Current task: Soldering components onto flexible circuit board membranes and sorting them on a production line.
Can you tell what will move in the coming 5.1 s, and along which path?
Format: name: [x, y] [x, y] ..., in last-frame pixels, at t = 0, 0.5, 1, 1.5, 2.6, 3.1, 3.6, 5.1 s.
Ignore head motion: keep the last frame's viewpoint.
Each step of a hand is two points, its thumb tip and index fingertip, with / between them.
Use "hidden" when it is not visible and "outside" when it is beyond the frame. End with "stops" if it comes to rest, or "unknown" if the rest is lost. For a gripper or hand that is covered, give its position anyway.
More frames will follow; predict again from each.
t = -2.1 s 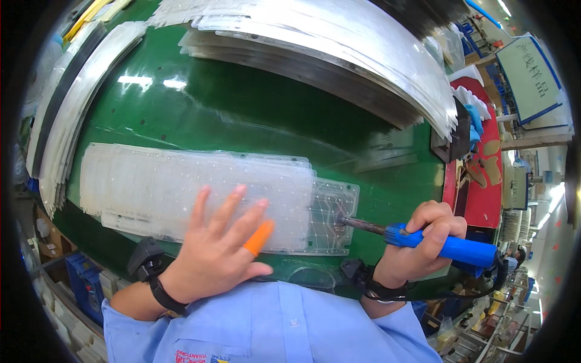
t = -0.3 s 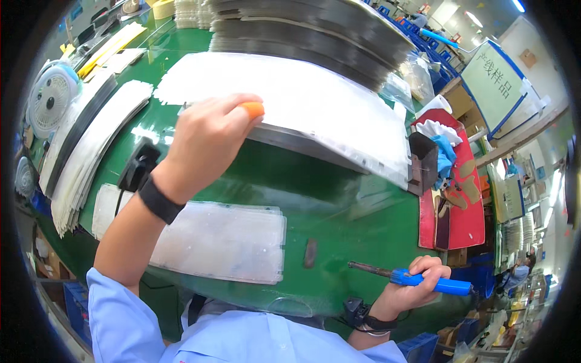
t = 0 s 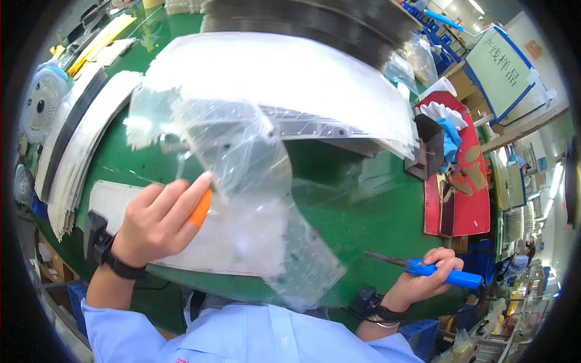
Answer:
blue soldering iron: [424, 269] [436, 264] [426, 275] [385, 253] [418, 259] [426, 255] [433, 257] [426, 254]
clear circuit membrane: [259, 204] [230, 231] [226, 220] [225, 220] [223, 220] [222, 242] [67, 164] [76, 147]
clear circuit membrane: [231, 123] [206, 167] [206, 167] [206, 167] [206, 167] [206, 167] [206, 167] [193, 173]
left hand: [190, 203]/[186, 204] [229, 302]/[236, 270] [265, 302]/[255, 251] [263, 297]/[256, 249] [305, 285]/[304, 255] [226, 302]/[224, 257] [40, 209]/[32, 191] [157, 190]/[153, 144]
right hand: [453, 259]/[439, 268] [467, 255]/[453, 260] [464, 268]/[445, 271] [408, 233]/[401, 239] [456, 250]/[440, 255] [461, 247]/[445, 255] [466, 250]/[451, 257] [458, 248]/[444, 255]

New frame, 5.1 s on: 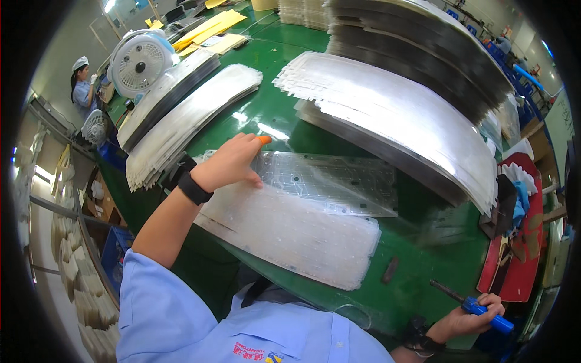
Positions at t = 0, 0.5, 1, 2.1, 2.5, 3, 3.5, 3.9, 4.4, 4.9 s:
blue soldering iron: [472, 306] [471, 309] [476, 320] [448, 287] [445, 285] [466, 304] [466, 301] [466, 310] [468, 313] [465, 303]
clear circuit membrane: [300, 179] [301, 179] [352, 238] [307, 240] [311, 240] [310, 241] [290, 230] [292, 232] [292, 232] hidden
clear circuit membrane: hidden hidden hidden hidden hidden hidden hidden [407, 125] [395, 135] [307, 239]
left hand: [258, 183]/[266, 141] [261, 172]/[265, 148] [240, 181]/[233, 163] [311, 301]/[321, 266] [330, 311]/[346, 278] [366, 305]/[377, 277] [312, 283]/[314, 242] [388, 139]/[404, 102] [371, 145]/[379, 135] [301, 287]/[302, 261]
right hand: [499, 306]/[485, 311] [499, 308]/[485, 314] [499, 321]/[488, 325] [472, 273]/[464, 280] [464, 268]/[458, 276] [498, 297]/[483, 303] [496, 296]/[481, 302] [493, 306]/[478, 313] [495, 310]/[481, 316] [495, 298]/[482, 302]

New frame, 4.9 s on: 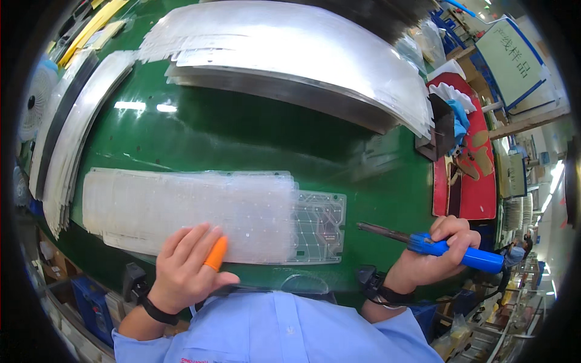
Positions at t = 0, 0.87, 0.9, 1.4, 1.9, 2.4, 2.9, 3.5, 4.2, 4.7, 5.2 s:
blue soldering iron: [430, 245] [413, 237] [420, 238] [433, 247] [430, 247] [435, 255] [435, 249] [402, 228] [431, 244] [431, 239] [433, 230]
clear circuit membrane: [220, 220] [218, 221] [218, 222] [215, 218] [193, 221] [193, 221] hidden hidden hidden hidden hidden
clear circuit membrane: hidden hidden hidden hidden [303, 48] [280, 52] [221, 219] [215, 219] [218, 215] [205, 224] [171, 216]
left hand: [235, 275]/[224, 246] [294, 284]/[290, 239] [306, 279]/[304, 235] [307, 267]/[305, 231] [252, 192]/[232, 138] [278, 71]/[263, 65] [224, 269]/[206, 254] [253, 285]/[235, 239] [313, 265]/[321, 227] [231, 263]/[217, 215] [184, 250]/[179, 185]
right hand: [467, 235]/[451, 240] [441, 218]/[431, 225] [455, 223]/[441, 229] [469, 240]/[452, 243] [465, 239]/[449, 244] [468, 249]/[452, 254] [472, 241]/[454, 247] [425, 205]/[418, 213] [470, 233]/[452, 239] [468, 231]/[451, 236] [458, 223]/[445, 228]

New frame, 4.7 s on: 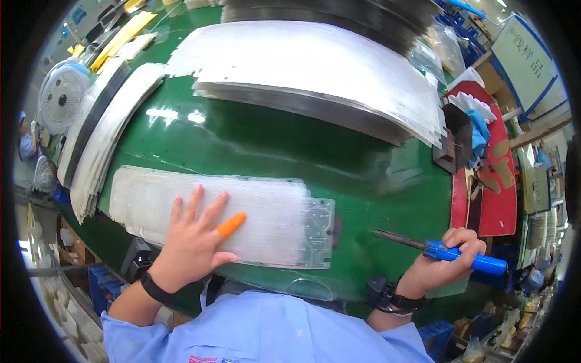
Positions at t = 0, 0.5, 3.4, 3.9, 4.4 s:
blue soldering iron: [440, 251] [442, 258] [444, 246] [489, 186] [456, 184]
clear circuit membrane: [222, 223] [192, 214] hidden hidden hidden
left hand: [242, 261]/[235, 216] [201, 247]/[202, 186] unknown
right hand: [478, 244]/[462, 250] [470, 236]/[458, 241] [467, 230]/[452, 237] [472, 178]/[475, 177] [433, 181]/[430, 172]

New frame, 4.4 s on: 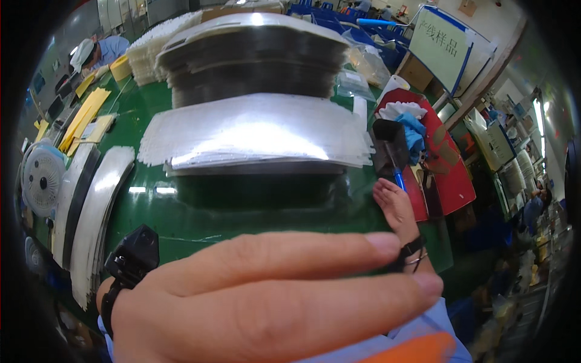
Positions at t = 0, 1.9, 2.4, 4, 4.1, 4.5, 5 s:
left hand: outside/[333, 344] outside unknown
right hand: [384, 190]/[381, 184] [520, 281]/[560, 187] unknown

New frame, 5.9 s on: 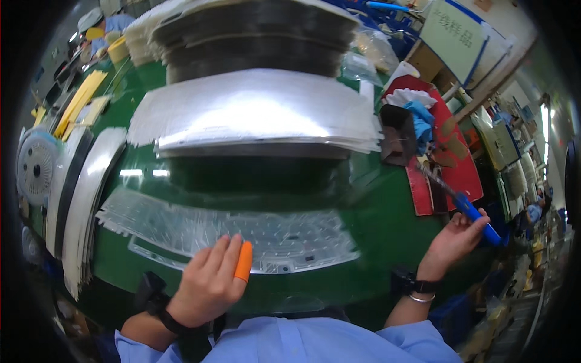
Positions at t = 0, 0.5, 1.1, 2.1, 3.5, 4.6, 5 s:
blue soldering iron: [464, 204] [343, 246] [315, 236] [393, 230] [395, 224] [363, 239] [316, 241]
clear circuit membrane: [227, 238] [224, 259] [223, 259] [203, 265] [203, 260] stops
clear circuit membrane: hidden hidden hidden [244, 112] [241, 124] [223, 261] [220, 264]
left hand: [237, 265]/[236, 249] [278, 308]/[263, 276] [278, 307]/[265, 276] [274, 294]/[278, 260] [208, 144]/[200, 133] [250, 314]/[231, 278] [251, 315]/[236, 281]
right hand: [487, 218]/[477, 207] [415, 228]/[401, 226] [379, 212]/[376, 214] [448, 212]/[432, 217] [439, 206]/[423, 214] [431, 218]/[414, 221] [383, 219]/[378, 222]

